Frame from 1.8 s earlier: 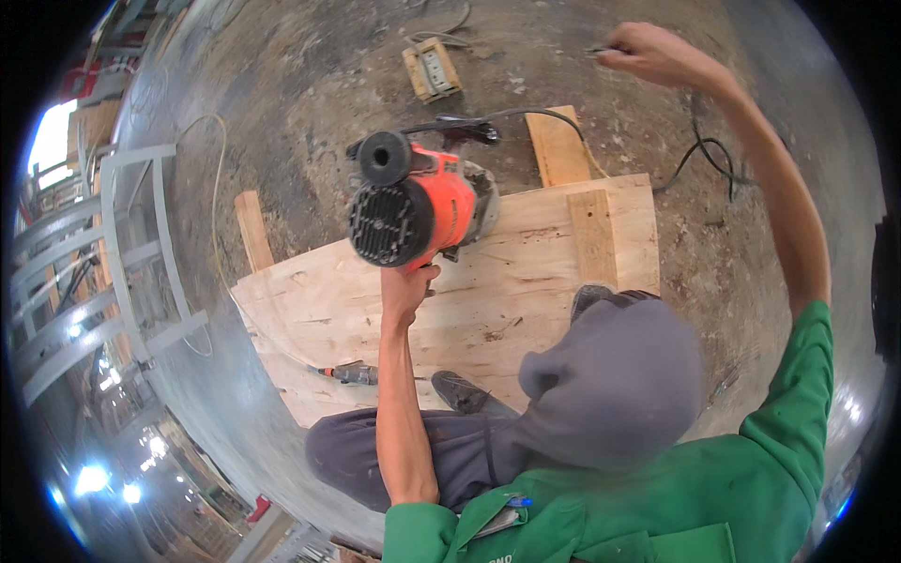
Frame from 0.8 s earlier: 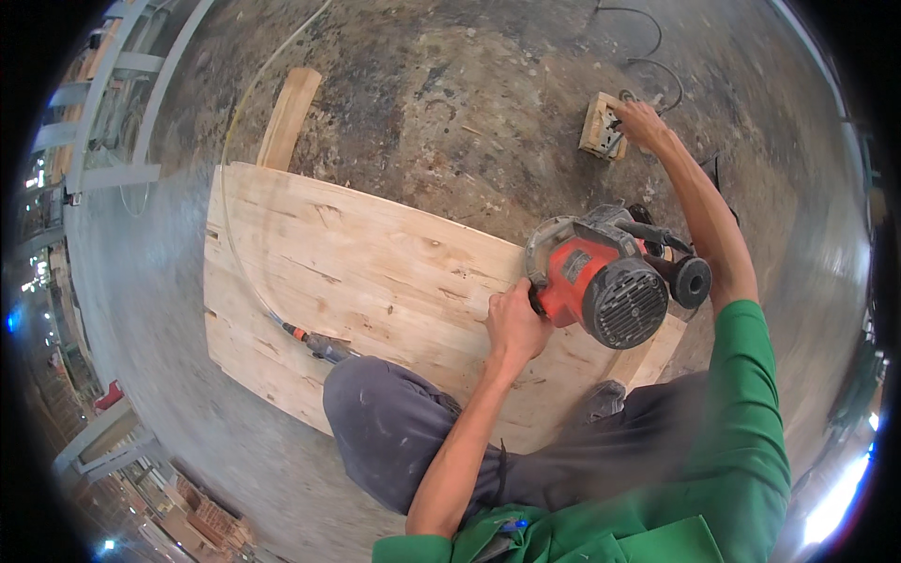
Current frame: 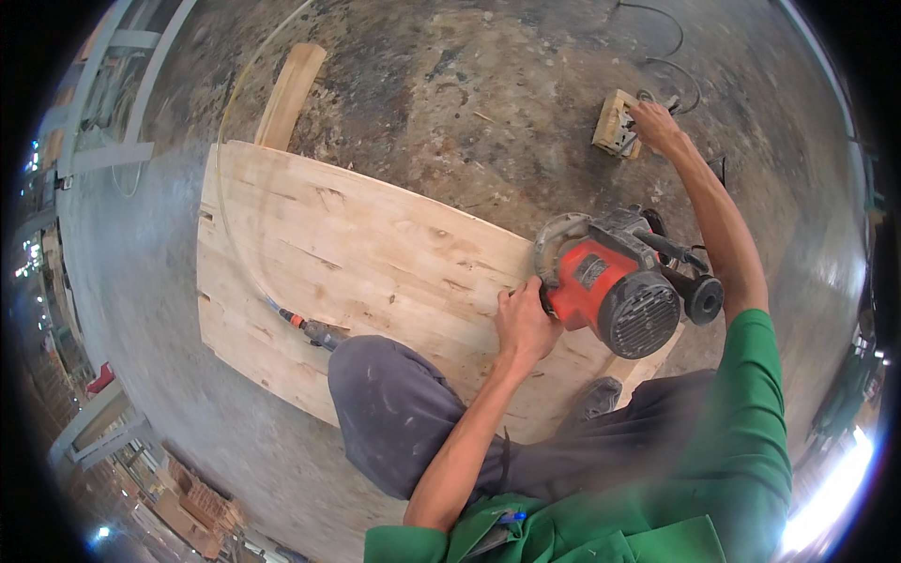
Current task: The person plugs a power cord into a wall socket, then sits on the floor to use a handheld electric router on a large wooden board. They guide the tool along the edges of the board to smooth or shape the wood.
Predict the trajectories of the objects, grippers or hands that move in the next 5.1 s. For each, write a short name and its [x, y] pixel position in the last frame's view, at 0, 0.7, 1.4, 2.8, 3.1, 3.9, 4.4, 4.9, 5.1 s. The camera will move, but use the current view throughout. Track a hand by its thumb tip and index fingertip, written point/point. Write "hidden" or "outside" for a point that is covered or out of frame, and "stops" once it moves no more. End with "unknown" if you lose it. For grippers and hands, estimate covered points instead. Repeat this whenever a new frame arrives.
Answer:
red and black electric router: [608, 286] [616, 287] [589, 262] [702, 342] [708, 347] [681, 330] [703, 320] [706, 315] [708, 312]
left hand: [560, 312]/[541, 295] [566, 310]/[549, 291] [545, 298]/[534, 288] [655, 331]/[652, 333] [672, 328]/[666, 330] [683, 306]/[678, 302] [680, 306]/[678, 299] [671, 305]/[670, 293] [673, 301]/[671, 294]
right hand: [636, 130]/[634, 119] [644, 135]/[638, 117] [677, 261]/[667, 264] [738, 339]/[732, 336] [738, 346]/[732, 344] [740, 332]/[729, 342] [737, 327]/[730, 339] stops

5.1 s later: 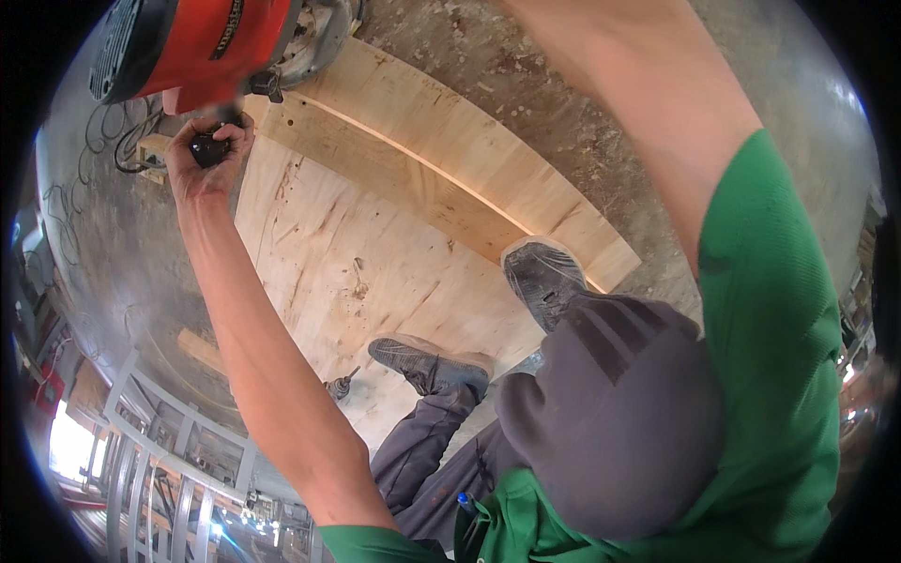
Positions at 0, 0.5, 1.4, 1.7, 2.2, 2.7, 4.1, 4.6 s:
red and black electric router: [218, 42] [213, 59] [266, 5] outside outside outside outside outside
left hand: [212, 121]/[222, 107] [208, 121]/[216, 112] [224, 99]/[225, 102] [234, 90]/[233, 90] [245, 107]/[239, 107] [243, 122]/[230, 117] [210, 98]/[204, 102] [208, 98]/[205, 102]

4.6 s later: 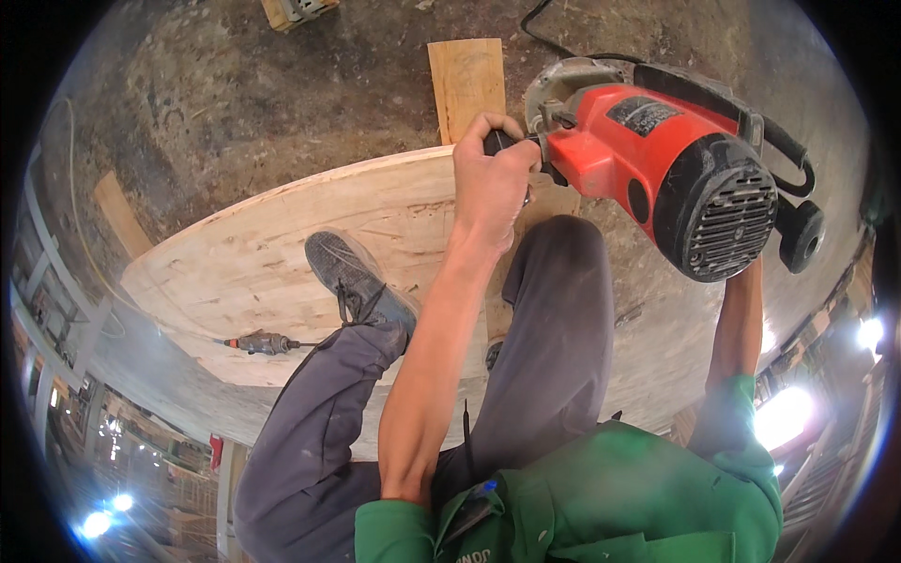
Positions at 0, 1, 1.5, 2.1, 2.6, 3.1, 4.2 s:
red and black electric router: [655, 158] [327, 61] [267, 73] [268, 52] [257, 65] [53, 240] [53, 240]
left hand: [533, 149]/[522, 139] [221, 26]/[223, 45] [208, 44]/[202, 64] [203, 32]/[199, 55] [207, 44]/[193, 58] [79, 155]/[65, 133] unknown

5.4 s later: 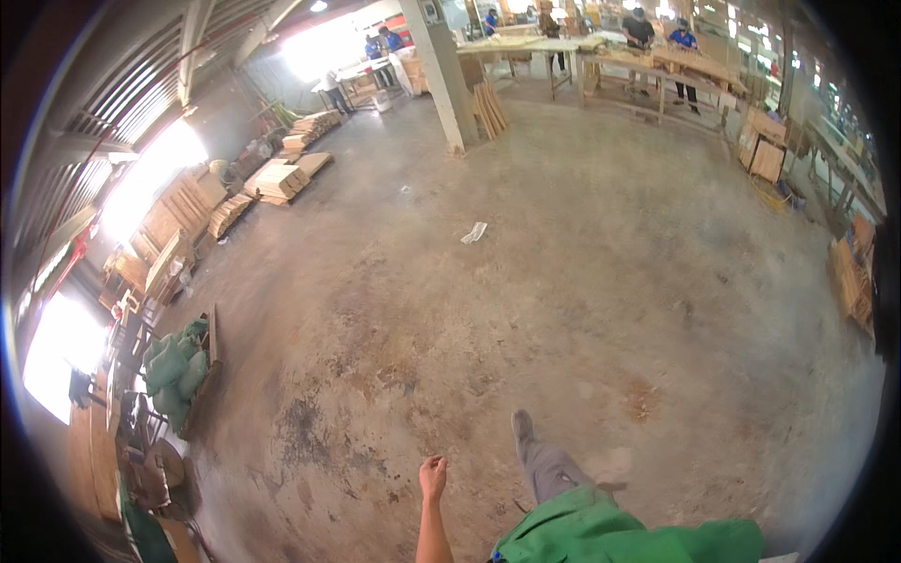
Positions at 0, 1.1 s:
left hand: [448, 459]/[446, 459] [354, 194]/[353, 199]
right hand: [641, 505]/[643, 502] [484, 283]/[490, 289]

